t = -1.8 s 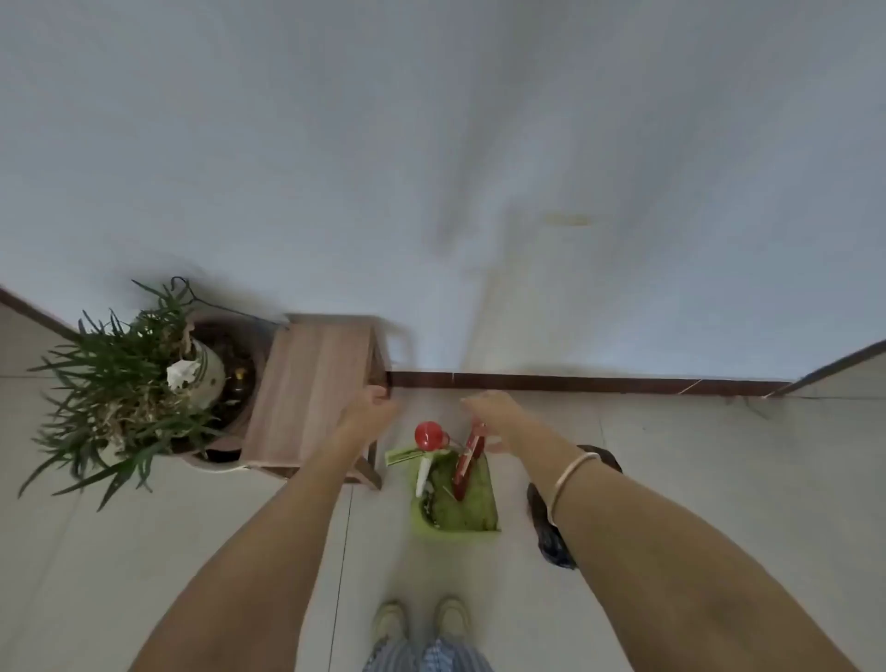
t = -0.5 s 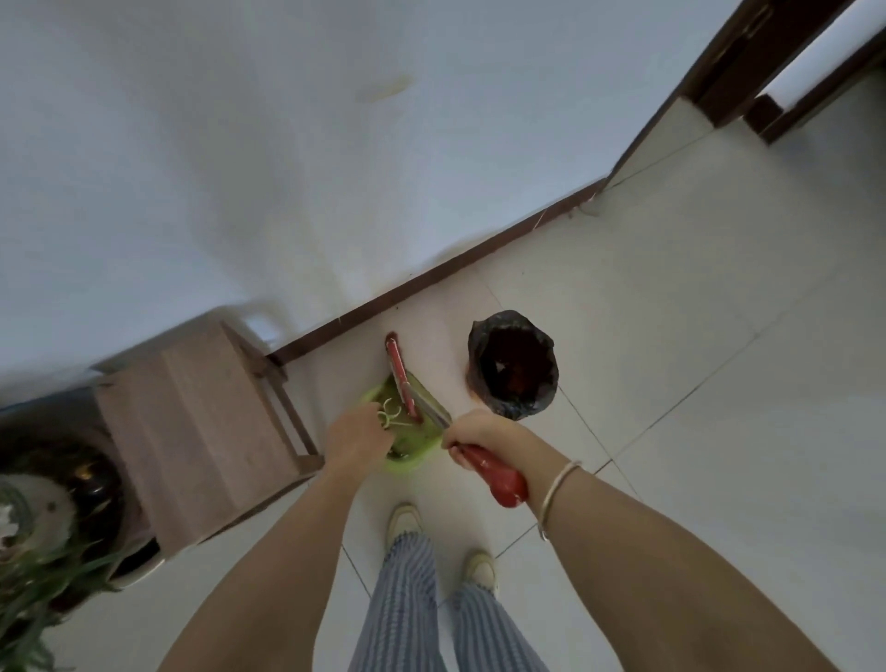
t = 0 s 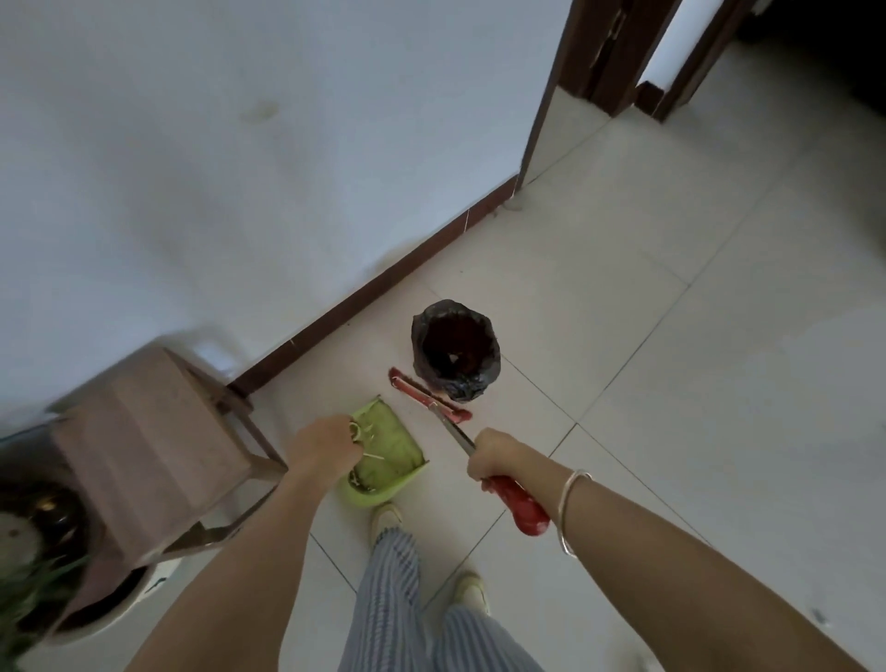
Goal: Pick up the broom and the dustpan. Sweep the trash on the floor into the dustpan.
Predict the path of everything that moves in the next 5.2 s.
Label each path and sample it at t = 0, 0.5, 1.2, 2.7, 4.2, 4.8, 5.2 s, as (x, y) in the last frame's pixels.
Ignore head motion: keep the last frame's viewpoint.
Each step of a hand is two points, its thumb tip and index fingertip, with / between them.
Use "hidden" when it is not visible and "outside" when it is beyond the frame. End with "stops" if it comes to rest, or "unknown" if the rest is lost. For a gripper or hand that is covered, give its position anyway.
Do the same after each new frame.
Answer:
red broom with metal shaft: (457, 434) (572, 571) outside outside outside outside outside
green long-handled dustpan: (379, 454) (491, 576) outside outside outside outside outside
left hand: (351, 438)/(351, 443) (462, 533)/(458, 526) outside outside outside/(722, 667) outside/(697, 657) (707, 669)/(693, 650)
right hand: (481, 464)/(479, 463) (595, 626)/(607, 639) outside outside outside outside outside

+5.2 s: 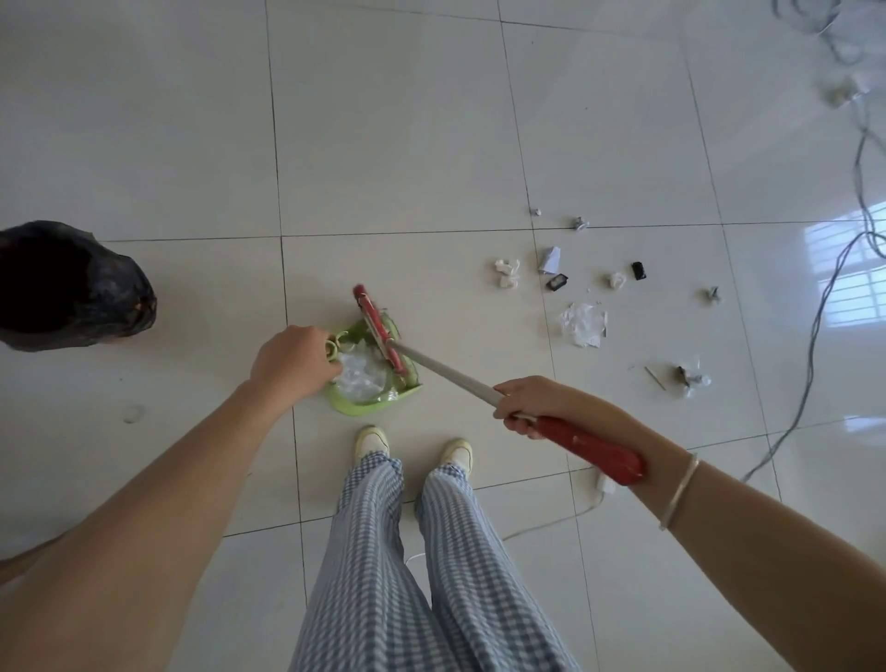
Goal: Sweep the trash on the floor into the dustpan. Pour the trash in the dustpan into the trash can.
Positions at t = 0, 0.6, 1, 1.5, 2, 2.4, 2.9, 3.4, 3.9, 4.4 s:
red broom with metal shaft: (454, 377) (476, 370) (412, 369) (372, 335) (268, 221) (125, 70) outside outside outside outside
green long-handled dustpan: (370, 370) (361, 366) (340, 363) (296, 343) (175, 276) outside outside outside outside outside
large clear plastic wrapper: (361, 373) (365, 377) (339, 369) (295, 349) (171, 277) outside outside outside outside outside
small printed square packet: (441, 331) (365, 332) (335, 325) (266, 296) (123, 236) outside outside outside hidden hidden
left hand: (330, 358)/(327, 351) (328, 365)/(325, 363) (302, 360)/(305, 355) (228, 328)/(234, 317) (45, 243)/(54, 253) outside outside outside outside outside
right hand: (496, 413)/(488, 411) (500, 402)/(501, 400) (436, 394)/(442, 400) (409, 362)/(412, 366) (327, 241)/(323, 233) (238, 100)/(244, 81) (51, 122)/(29, 115) (15, 88)/(3, 92) (72, 34)/(57, 30) (103, 30)/outside

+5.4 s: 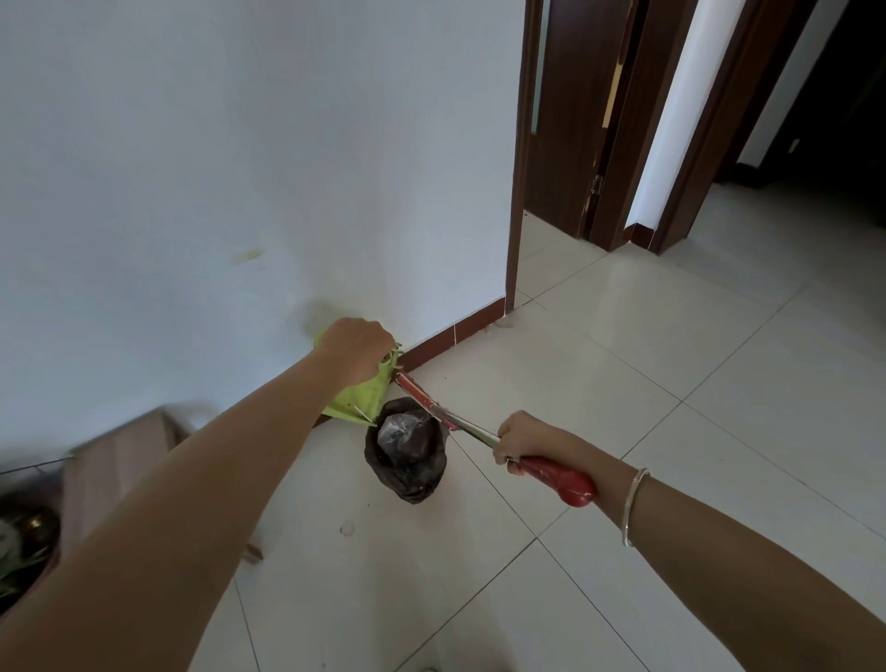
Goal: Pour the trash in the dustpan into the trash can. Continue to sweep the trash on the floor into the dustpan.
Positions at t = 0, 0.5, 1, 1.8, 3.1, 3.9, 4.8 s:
red broom with metal shaft: (473, 431) (492, 435) (590, 510) outside outside outside outside
green long-handled dustpan: (356, 385) (384, 394) (484, 434) outside outside outside outside
left hand: (364, 347)/(368, 346) (400, 336)/(402, 329) (525, 373)/(516, 374) outside outside outside outside
right hand: (504, 459)/(510, 451) (523, 465)/(525, 459) (615, 566)/(620, 569) outside outside outside outside

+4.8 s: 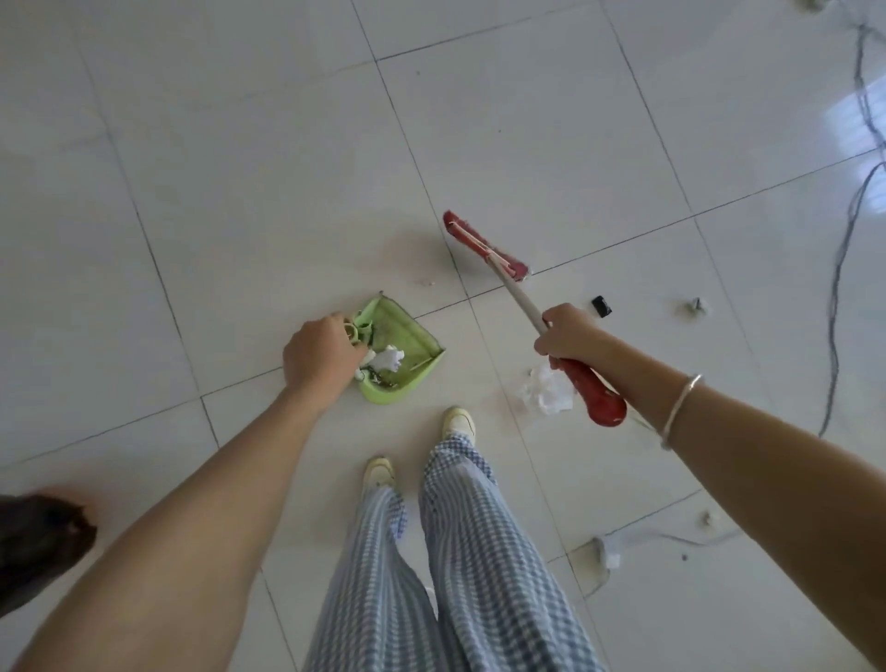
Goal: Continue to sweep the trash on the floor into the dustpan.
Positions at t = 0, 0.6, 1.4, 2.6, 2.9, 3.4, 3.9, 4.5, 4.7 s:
red broom with metal shaft: (523, 302) (509, 372) (689, 307) (682, 346) (694, 405) (611, 376) (670, 389) (649, 380) (601, 394)
green long-handled dustpan: (393, 349) (409, 330) (522, 287) (570, 266) (561, 298) (561, 306) (580, 320) (583, 361) (536, 389)
crumpled translucent plastic film: (548, 391) (548, 391) (548, 391) (548, 391) (584, 384) (488, 354) (497, 339) (491, 343) (459, 353)
folded white paper: (388, 359) (388, 357) (447, 309) (483, 308) (476, 336) hidden hidden hidden hidden
small black plastic frame: (403, 376) (385, 327) hidden hidden hidden hidden hidden hidden hidden
small black rectangular block: (601, 306) (601, 306) (601, 306) (583, 275) (571, 312) hidden hidden hidden hidden
small printed paper wad: (520, 276) (520, 276) (520, 276) (510, 277) (515, 308) hidden hidden hidden hidden
left hand: (357, 342)/(343, 336) (367, 310)/(355, 303) (496, 265)/(486, 260) (549, 243)/(536, 237) (553, 264)/(550, 260) (562, 292)/(558, 279) (565, 315)/(556, 301) (554, 363)/(541, 352) (499, 392)/(484, 380)
right hand: (549, 341)/(543, 339) (565, 414)/(541, 393) (713, 355)/(701, 352) (707, 398)/(692, 385) (697, 456)/(701, 450) (618, 428)/(612, 421) (684, 439)/(670, 435) (644, 420)/(666, 423) (615, 429)/(616, 427)

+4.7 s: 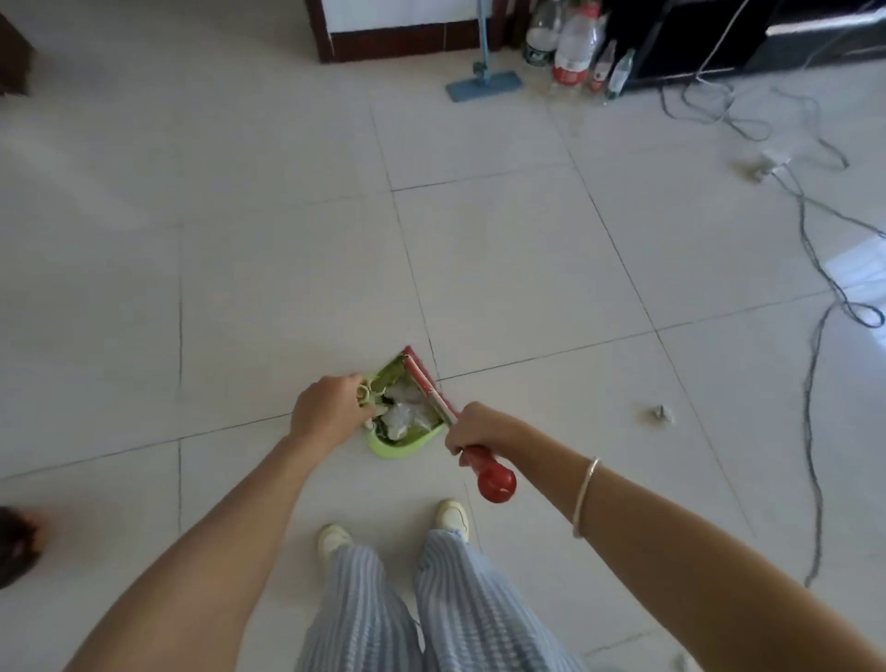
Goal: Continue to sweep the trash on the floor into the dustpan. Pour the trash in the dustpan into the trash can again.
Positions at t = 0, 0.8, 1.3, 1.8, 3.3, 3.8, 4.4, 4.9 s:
red broom with metal shaft: (446, 413) outside outside outside outside outside outside outside
green long-handled dustpan: (403, 409) outside outside outside outside outside outside outside
crumpled translucent plastic film: (406, 416) (22, 497) outside outside outside stops
left hand: (367, 403)/(363, 396) outside outside outside outside outside outside outside
right hand: (456, 445)/(455, 443) outside outside outside outside outside outside outside

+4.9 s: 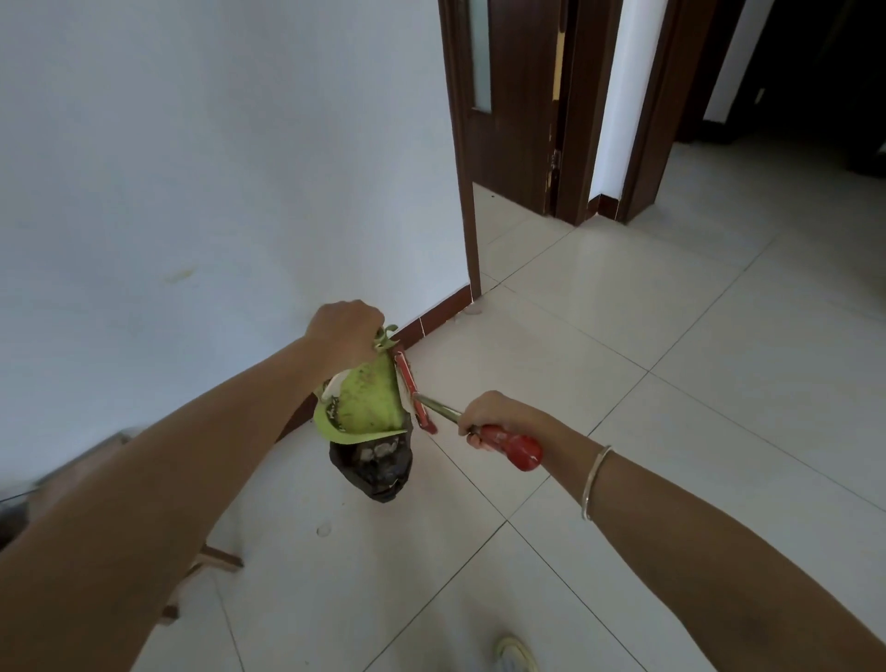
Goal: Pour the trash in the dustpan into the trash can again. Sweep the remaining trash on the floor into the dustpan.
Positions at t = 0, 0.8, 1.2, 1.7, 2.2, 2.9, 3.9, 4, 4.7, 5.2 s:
red broom with metal shaft: (444, 412) outside outside hidden hidden hidden hidden hidden hidden hidden
green long-handled dustpan: (363, 400) outside outside hidden hidden hidden hidden hidden hidden hidden
left hand: (368, 341)/(363, 332) (619, 573)/(621, 551) outside unknown
right hand: (465, 434)/(470, 431) outside outside unknown

